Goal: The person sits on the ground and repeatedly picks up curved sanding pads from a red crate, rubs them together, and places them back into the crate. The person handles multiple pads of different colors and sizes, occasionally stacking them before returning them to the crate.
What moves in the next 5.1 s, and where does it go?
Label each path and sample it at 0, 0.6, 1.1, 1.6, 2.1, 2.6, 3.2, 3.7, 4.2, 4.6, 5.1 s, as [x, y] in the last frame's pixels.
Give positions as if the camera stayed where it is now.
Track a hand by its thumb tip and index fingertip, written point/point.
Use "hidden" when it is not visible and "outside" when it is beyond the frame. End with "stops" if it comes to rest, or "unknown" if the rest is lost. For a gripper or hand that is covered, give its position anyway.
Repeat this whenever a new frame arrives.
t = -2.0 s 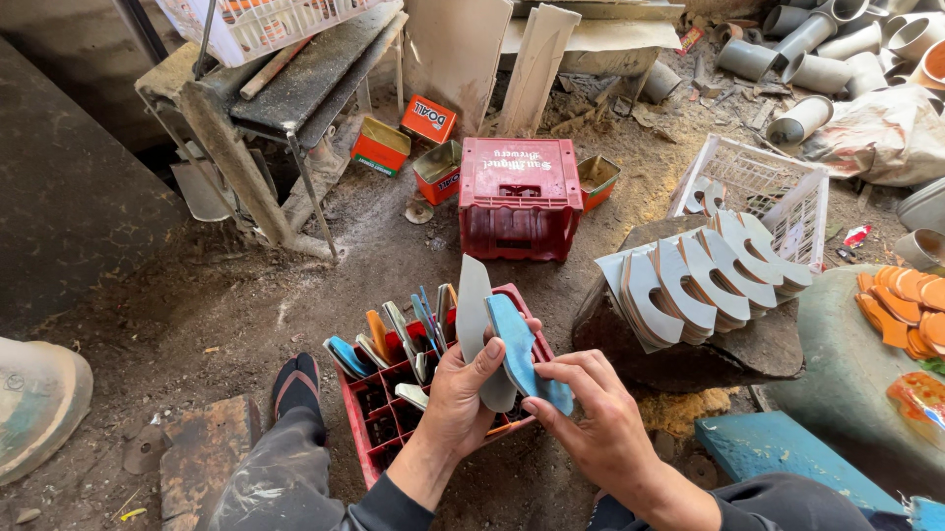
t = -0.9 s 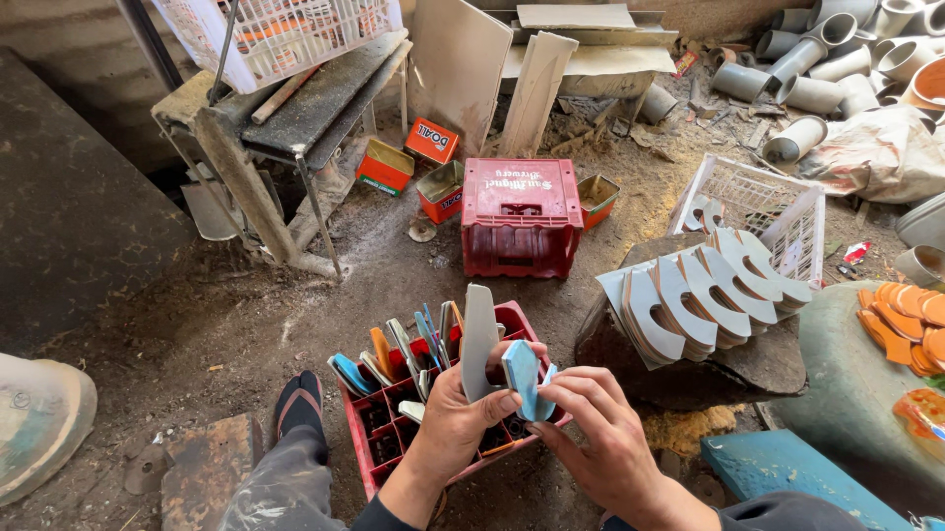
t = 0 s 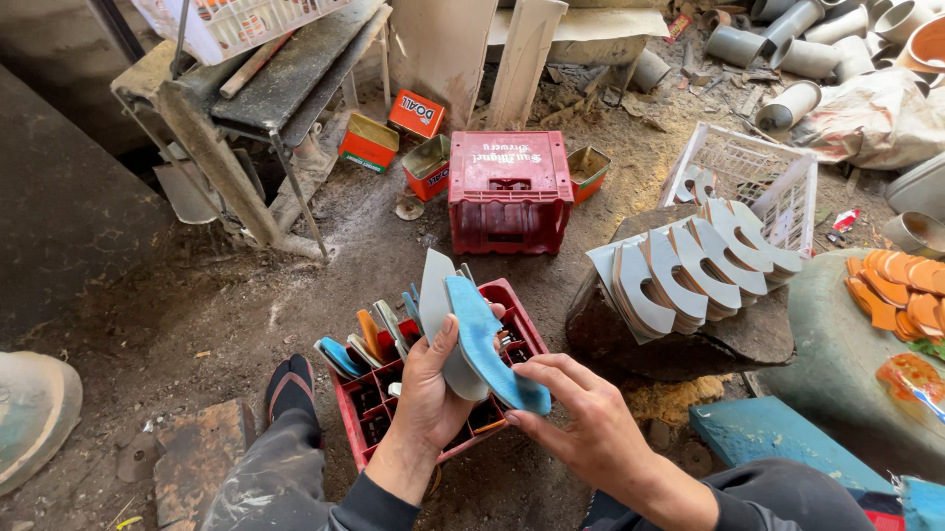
blue curved pad: [487, 351] [465, 360] [501, 353] [502, 342] [510, 337] [503, 347] [503, 348] [504, 348] [503, 351] [478, 350] [469, 354]
gray curved pad: [440, 316] [426, 318] [461, 316] [444, 309] [449, 310] [457, 313] [459, 314] [461, 316] [460, 318] [430, 304] [426, 307]
left hand: [446, 316]/[481, 301] [423, 315]/[469, 298] [472, 330]/[501, 316] [453, 320]/[489, 310] [457, 319]/[489, 315] [470, 323]/[498, 301] [472, 325]/[502, 308] [477, 328]/[503, 309] [475, 330]/[502, 313] [433, 311]/[476, 295] [425, 311]/[473, 295]
right hand: [512, 421]/[515, 368] [506, 434]/[515, 362] [509, 416]/[514, 369] [530, 403]/[526, 361] [530, 404]/[532, 362] [520, 410]/[523, 366] [518, 414]/[523, 369] [515, 414]/[520, 369] [513, 416]/[523, 366] [512, 429]/[534, 340] [515, 429]/[525, 360]

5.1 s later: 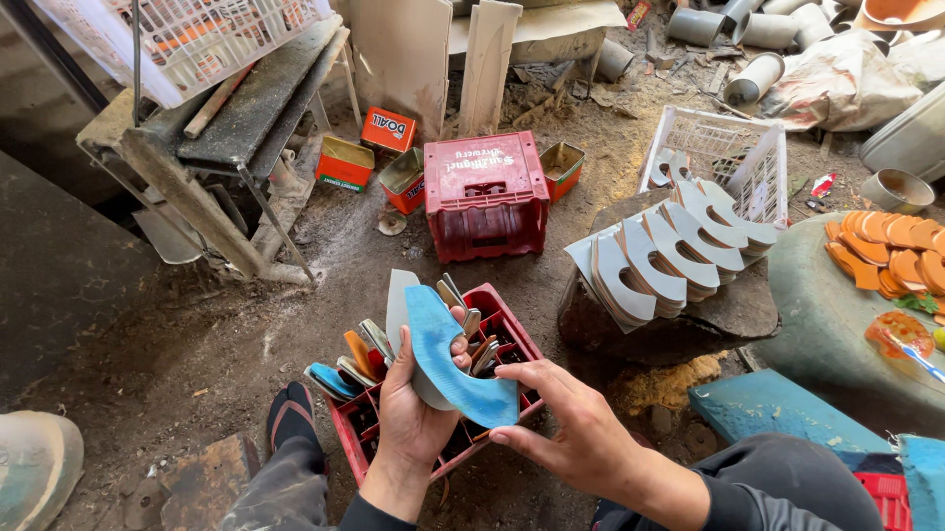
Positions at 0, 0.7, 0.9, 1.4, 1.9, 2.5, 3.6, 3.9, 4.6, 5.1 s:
blue curved pad: [446, 367] [465, 386] [478, 402] [465, 394] [477, 366] [502, 345] [476, 370] stops
gray curved pad: [400, 324] [414, 345] [428, 360] [424, 337] [429, 327] [408, 323] [423, 331] [425, 337] stops
left hand: [399, 329]/[447, 307] [428, 382]/[473, 347] [445, 415]/[493, 369] [425, 388]/[481, 347] [439, 345]/[475, 320] [425, 339]/[455, 309] [439, 357]/[476, 324] [449, 384]/[480, 337] [464, 395]/[491, 344] [449, 364]/[476, 325]
right hand: [496, 438]/[499, 368] [505, 425]/[495, 392] [507, 423]/[506, 405] [504, 432]/[486, 405] [495, 422]/[501, 372] [514, 400]/[521, 354] [503, 423]/[504, 377] [510, 420]/[507, 378] [512, 419]/[505, 379] [501, 424]/[503, 378]

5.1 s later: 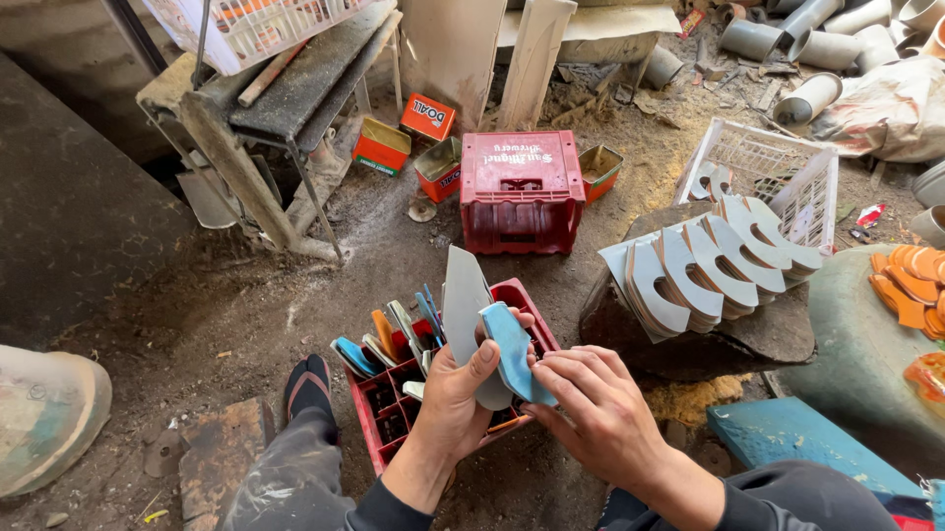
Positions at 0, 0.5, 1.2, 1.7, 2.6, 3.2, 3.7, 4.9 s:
blue curved pad: [514, 357] [517, 357] [501, 352] [489, 353] [489, 356] [479, 367] [511, 394] [522, 415]
gray curved pad: [467, 317] [472, 315] [459, 313] [453, 312] [455, 306] [446, 292] [479, 335] [531, 315]
left hand: [487, 345]/[514, 311] [493, 341]/[519, 314] [470, 314]/[501, 306] [450, 307]/[492, 298] [451, 311]/[497, 302] [436, 326]/[483, 303] [501, 418]/[525, 362] [506, 343]/[554, 361]
right hand: [529, 411]/[536, 365] [528, 413]/[536, 369] [527, 435]/[526, 364] [534, 436]/[523, 361] [531, 439]/[529, 379] [530, 446]/[526, 382] [527, 446]/[533, 388] [581, 343]/[549, 324]

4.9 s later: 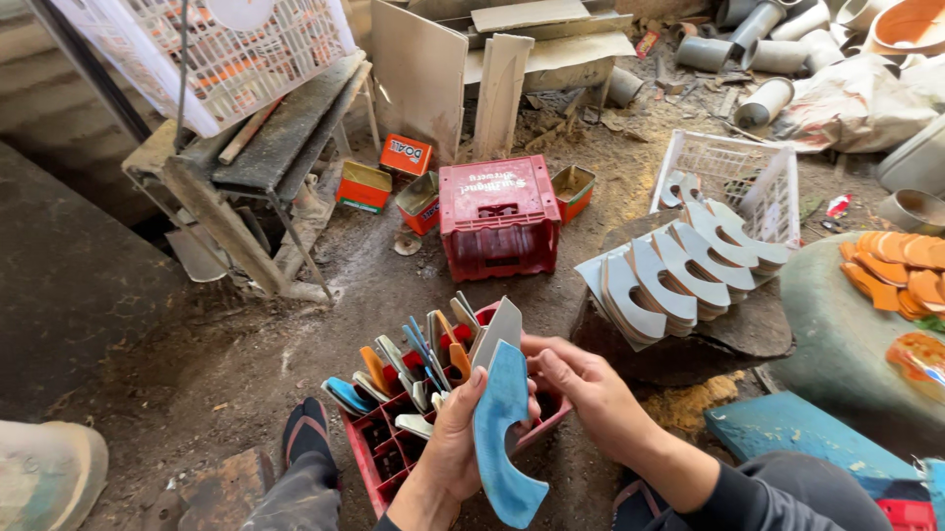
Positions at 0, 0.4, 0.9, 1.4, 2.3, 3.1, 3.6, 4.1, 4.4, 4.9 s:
blue curved pad: [498, 435] [511, 446] [500, 439] [459, 406] [469, 406] [487, 407] [477, 393] stops
gray curved pad: [498, 336] [525, 344] [585, 343] [546, 358] [527, 391] [493, 384] [489, 383] stops
left hand: [475, 366]/[525, 379] [490, 382]/[538, 398] [492, 372]/[524, 380] [440, 348]/[463, 339] [439, 354]/[460, 343] [458, 362]/[482, 335] [462, 368]/[479, 336] [463, 369]/[480, 336] [464, 371]/[483, 337] [469, 381]/[485, 337]
right hand: [547, 358]/[517, 343] [550, 347]/[538, 361] [589, 308]/[579, 322] [562, 331]/[534, 343] [548, 365]/[515, 377] [503, 428]/[498, 374] [497, 439]/[492, 380] [495, 440]/[491, 381] [496, 443]/[491, 385] [498, 444]/[492, 390]

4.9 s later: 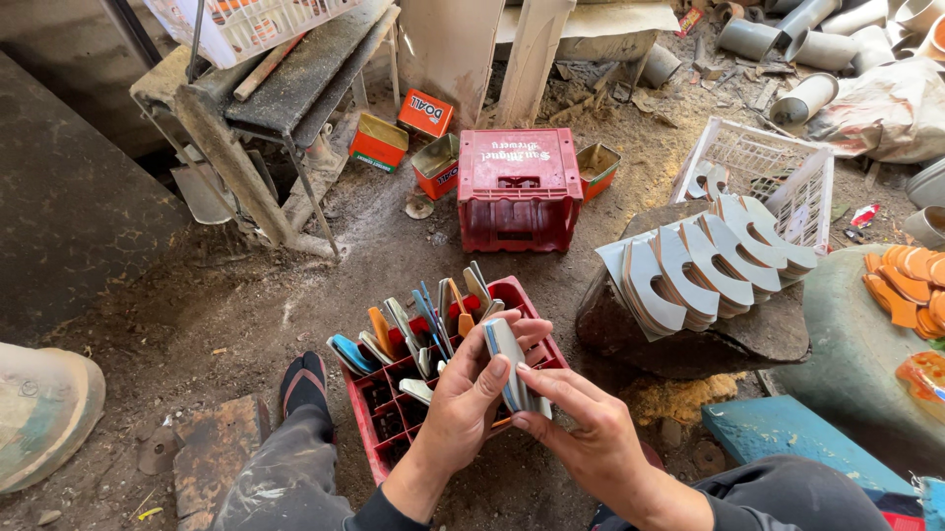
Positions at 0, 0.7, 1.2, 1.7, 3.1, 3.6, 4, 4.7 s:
blue curved pad: [503, 366] [521, 387] [464, 378] hidden hidden hidden hidden hidden
gray curved pad: [512, 360] [529, 387] [477, 365] [460, 373] [464, 383] [491, 383] [502, 394] [500, 421]
left hand: [500, 357]/[517, 313] [535, 423]/[544, 361] [433, 325]/[467, 302] [415, 315]/[454, 294] [425, 323]/[473, 305] [498, 335]/[508, 320] [470, 287]/[480, 340] [486, 294]/[489, 360]
right hand: [518, 423]/[518, 368] [527, 441]/[532, 395] [524, 424]/[517, 362] [515, 437]/[513, 364] [510, 443]/[497, 403] [512, 429]/[510, 415] [519, 383]/[504, 405] [513, 462]/[510, 480]

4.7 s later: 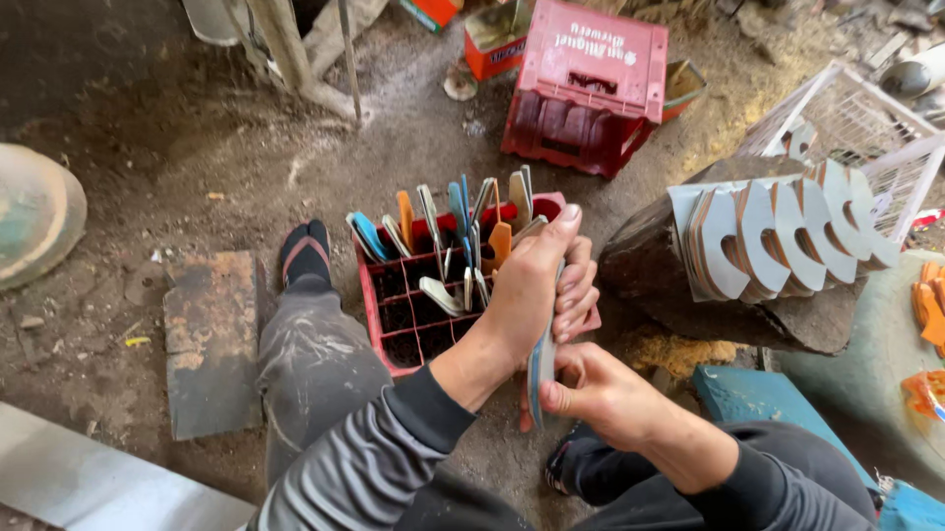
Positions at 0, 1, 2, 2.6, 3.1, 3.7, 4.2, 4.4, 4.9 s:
gray curved pad: [542, 347] [639, 329] [631, 302] [685, 313] [659, 316] [693, 269] [769, 210] [768, 207] [757, 219]
left hand: [572, 203]/[552, 281] [531, 198]/[530, 271] [488, 190]/[532, 213] [549, 210]/[552, 234] [532, 196]/[535, 251] [488, 192]/[529, 209] [519, 200]/[539, 209] [517, 202]/[537, 209] [490, 199]/[510, 201]
right hand: [542, 389]/[527, 400] [546, 326]/[535, 304] [557, 299]/[535, 310] [551, 285]/[532, 324] [555, 287]/[521, 320] [567, 312]/[578, 287] [686, 238]/[719, 236] [692, 236]/[730, 234] [657, 230]/[690, 212]

